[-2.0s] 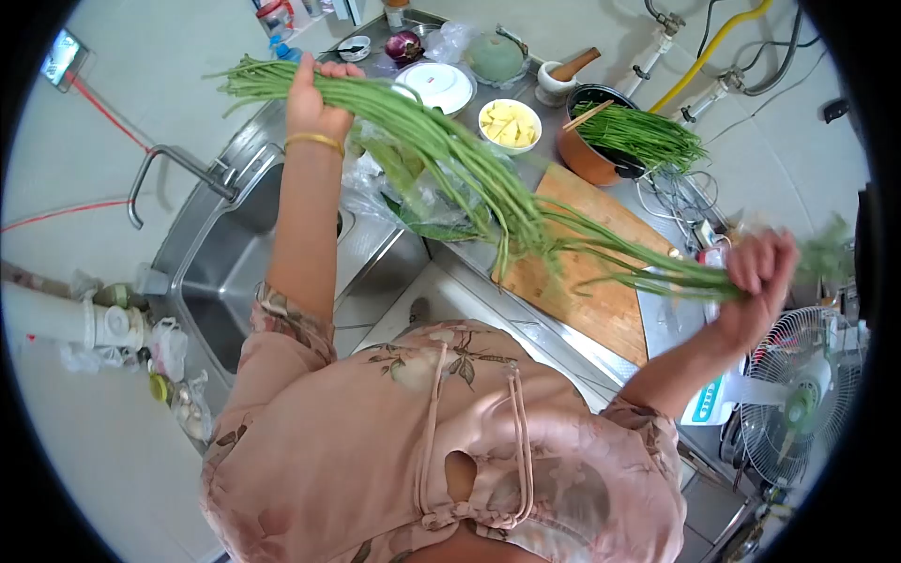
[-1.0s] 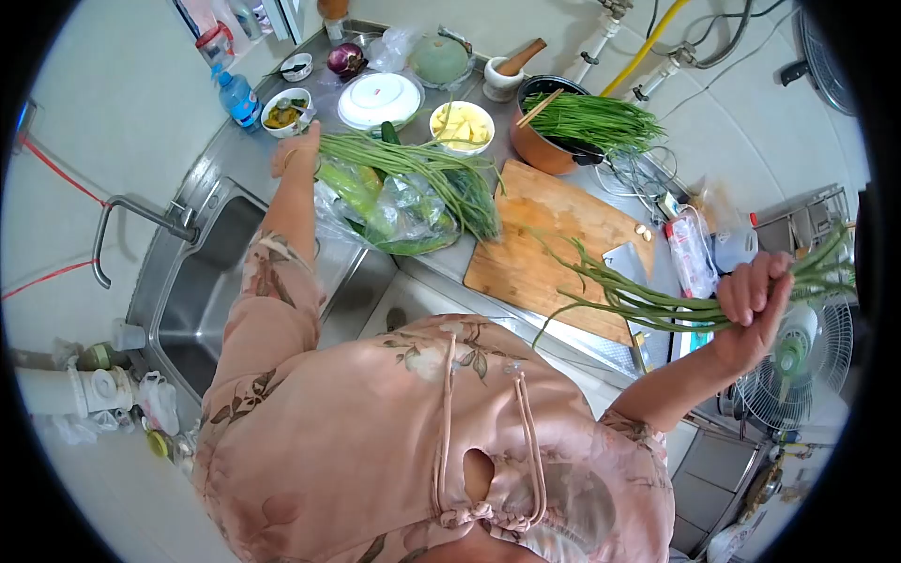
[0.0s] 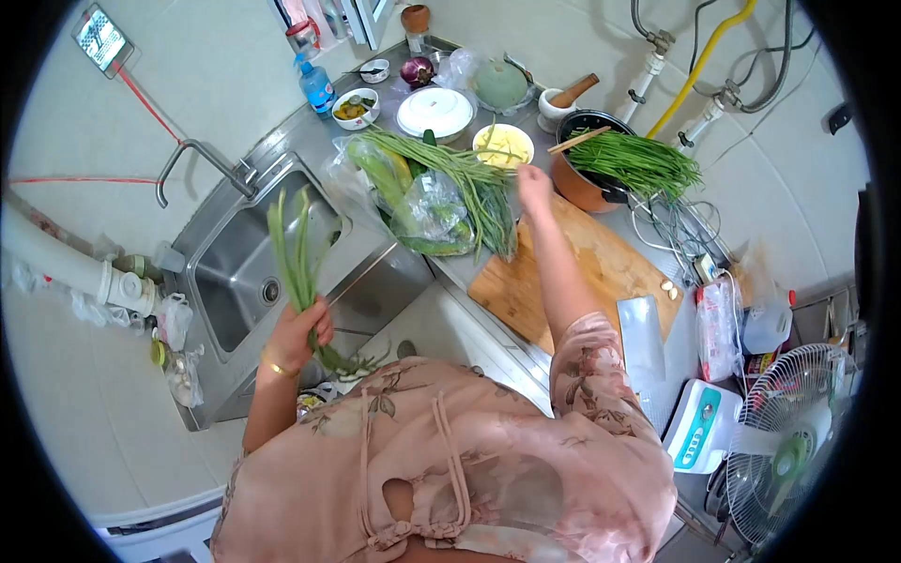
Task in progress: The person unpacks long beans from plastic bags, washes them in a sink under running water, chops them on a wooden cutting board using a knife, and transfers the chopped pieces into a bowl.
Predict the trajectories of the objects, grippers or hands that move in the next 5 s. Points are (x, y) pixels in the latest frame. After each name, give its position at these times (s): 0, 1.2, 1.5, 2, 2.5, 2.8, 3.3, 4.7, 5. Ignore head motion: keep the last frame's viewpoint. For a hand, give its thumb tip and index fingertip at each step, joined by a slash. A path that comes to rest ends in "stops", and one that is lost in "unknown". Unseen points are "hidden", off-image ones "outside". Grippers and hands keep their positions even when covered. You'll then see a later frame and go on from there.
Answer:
small bunch of long beans: (306, 303) (224, 300) (210, 324) (146, 331) (137, 332) (133, 336) (133, 317) (121, 306) (133, 299)
left hand: (322, 303)/(320, 312) (223, 288)/(243, 289) (207, 311)/(227, 312) (152, 330)/(161, 329) (142, 335)/(147, 336) (137, 335)/(143, 336) (137, 316)/(146, 317) (126, 307)/(135, 310) (142, 298)/(149, 303)
right hand: (520, 164)/(517, 164) (436, 160)/(435, 145) (278, 226)/(258, 210) (182, 263)/(185, 261) (132, 279)/(126, 271) (143, 272)/(142, 266) (132, 253)/(131, 256) (172, 252)/(172, 245) (159, 225)/(164, 232)

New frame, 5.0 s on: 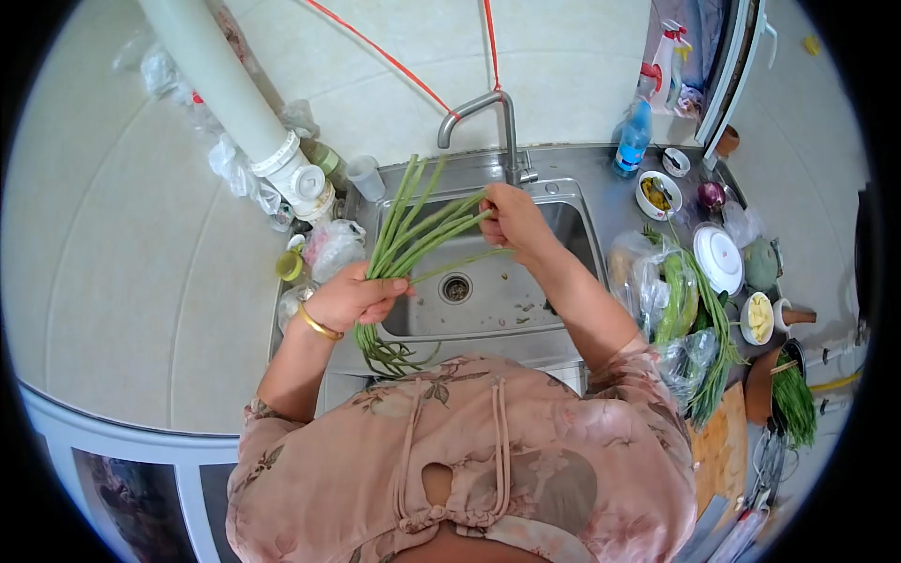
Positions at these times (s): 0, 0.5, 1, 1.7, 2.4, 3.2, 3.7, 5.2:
small bunch of long beans: (380, 270) (371, 276) (362, 278) (364, 298) (357, 309) (358, 303) (359, 328) (219, 313)
left hand: (404, 284)/(408, 294) (393, 289)/(398, 296) (384, 289)/(389, 297) (385, 316)/(388, 316) (381, 327)/(383, 328) (381, 315)/(386, 316) (384, 337)/(386, 342) (163, 254)/(174, 258)
right hand: (485, 199)/(484, 211) (475, 202)/(480, 226) (477, 256)/(476, 272) (457, 192)/(447, 202) (442, 188)/(434, 204) (453, 184)/(438, 187) (450, 246)/(439, 246) (333, 318)/(329, 317)

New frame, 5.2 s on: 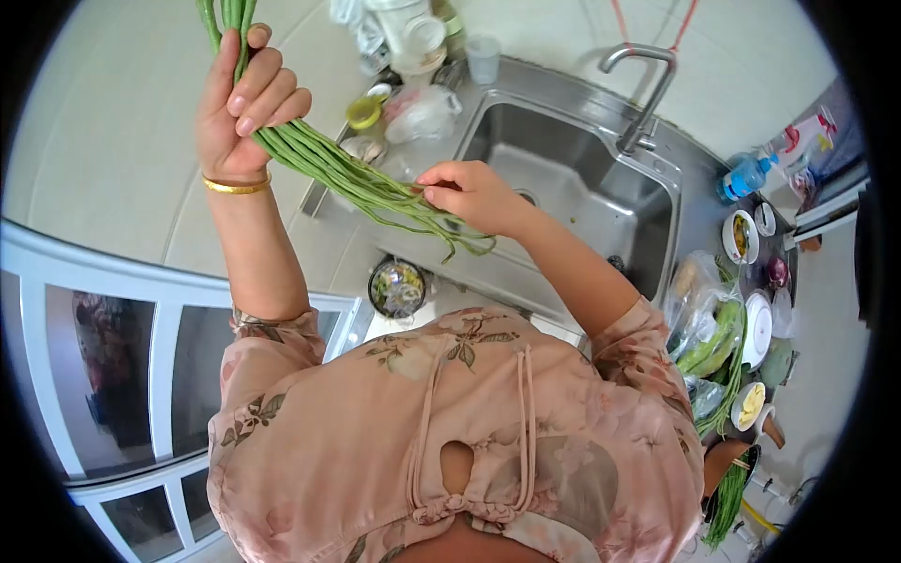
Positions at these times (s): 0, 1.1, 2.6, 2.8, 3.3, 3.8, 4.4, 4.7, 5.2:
small bunch of long beans: (293, 141) outside hidden outside outside outside (550, 100) (569, 115) (575, 120)
left hand: (235, 35)/(254, 40) outside unknown
right hand: (428, 195)/(419, 190) (627, 104)/(619, 104) (607, 152)/(590, 130) (600, 154)/(583, 149) (597, 176)/(598, 153) (603, 124)/(598, 109) (654, 132)/(661, 137) (651, 122)/(653, 134) (591, 106)/(580, 107)

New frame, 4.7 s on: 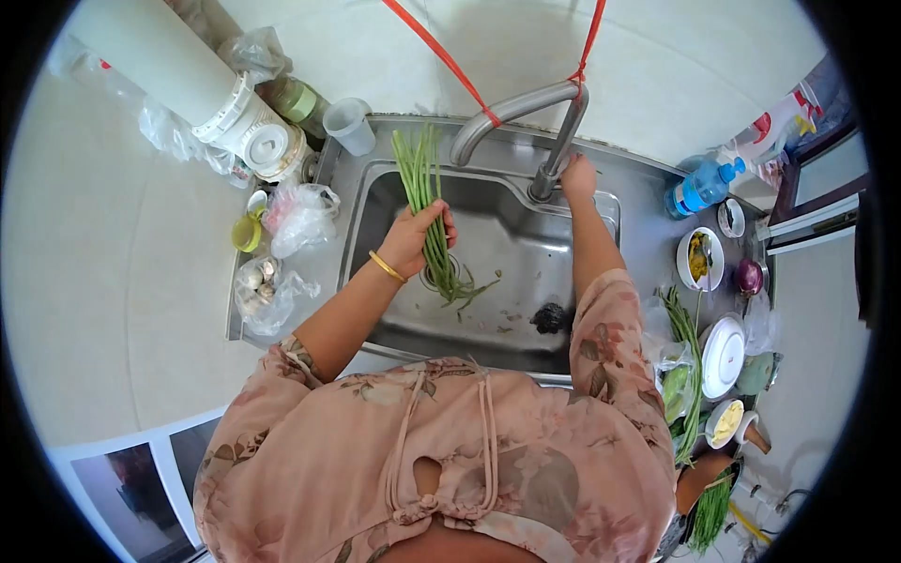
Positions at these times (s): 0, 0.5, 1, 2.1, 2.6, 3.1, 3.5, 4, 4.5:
small bunch of long beans: (429, 222) (442, 221) (437, 243) (460, 227) (443, 207) (381, 142) (438, 170) (462, 210) (473, 233)
left hand: (439, 202)/(442, 211) (452, 199)/(458, 218) (440, 221)/(450, 242) (444, 149)/(455, 171) (432, 143)/(445, 166) (283, 68)/(308, 93) (390, 97)/(404, 123) (455, 171)/(472, 170) (475, 193)/(489, 191)
right hand: (569, 152)/(575, 163) (463, 193)/(449, 196) (438, 147)/(434, 179) (460, 219)/(454, 235) (455, 197)/(444, 225) (491, 249)/(489, 255) (442, 186)/(456, 172) (472, 204)/(463, 232) (466, 219)/(459, 241)

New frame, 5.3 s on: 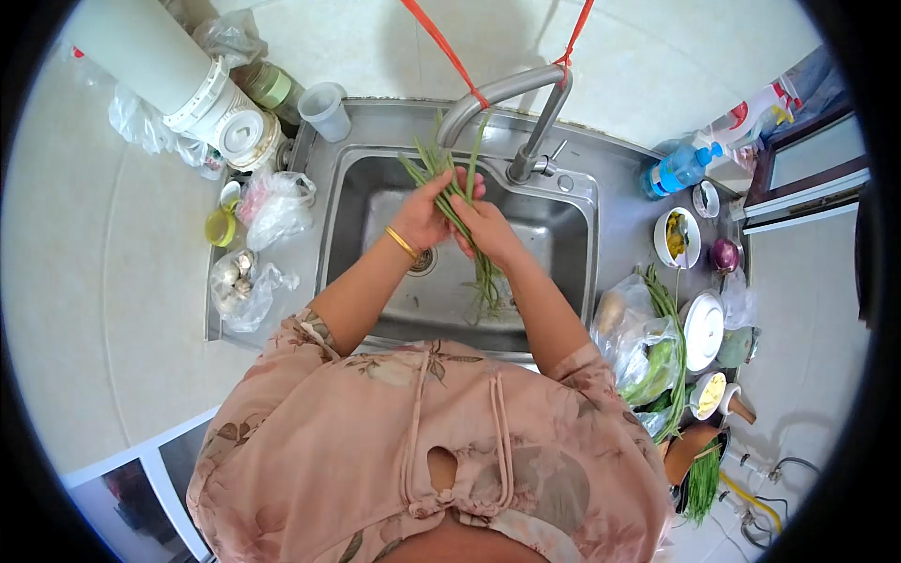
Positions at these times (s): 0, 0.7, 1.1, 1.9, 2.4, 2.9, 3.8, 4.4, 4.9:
small bunch of long beans: (458, 211) (399, 154) (350, 108) (475, 211) (416, 179) (422, 166) (421, 152) (458, 183) (432, 182)
left hand: (444, 168)/(465, 169) (370, 86)/(382, 105) (288, 48)/(307, 64) (400, 160)/(407, 160) (414, 208)/(410, 152) (411, 178)/(410, 174) (423, 142)/(420, 141) (466, 185)/(467, 183) (424, 191)/(411, 197)
right hand: (454, 199)/(455, 227) (435, 202)/(438, 206) (489, 238)/(495, 239) (480, 227)/(507, 229) (411, 194)/(422, 183) (445, 180)/(449, 175) (430, 215)/(441, 216) (478, 186)/(478, 174) (449, 226)/(470, 207)

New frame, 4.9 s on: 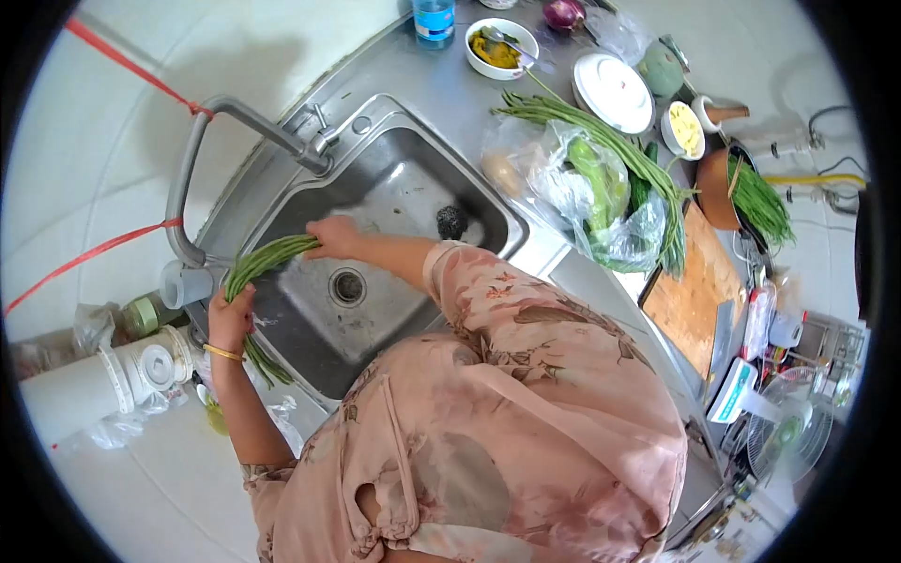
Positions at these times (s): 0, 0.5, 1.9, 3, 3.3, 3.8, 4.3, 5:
small bunch of long beans: (256, 263) (248, 267) (241, 266) (248, 236) (254, 261) (250, 268) (243, 244) (246, 234)
left hand: (247, 284)/(246, 297) (260, 268)/(256, 278) (251, 265)/(247, 267) (260, 240)/(267, 234) (260, 251)/(263, 244) (231, 249)/(230, 249) (256, 259)/(253, 256) (280, 289)/(240, 270)
right hand: (310, 266)/(311, 233) (262, 264)/(252, 250) (261, 267)/(242, 238) (286, 236)/(282, 252) (271, 275)/(281, 275) (333, 227)/(352, 240) (292, 248)/(289, 226) (256, 231)/(251, 220)

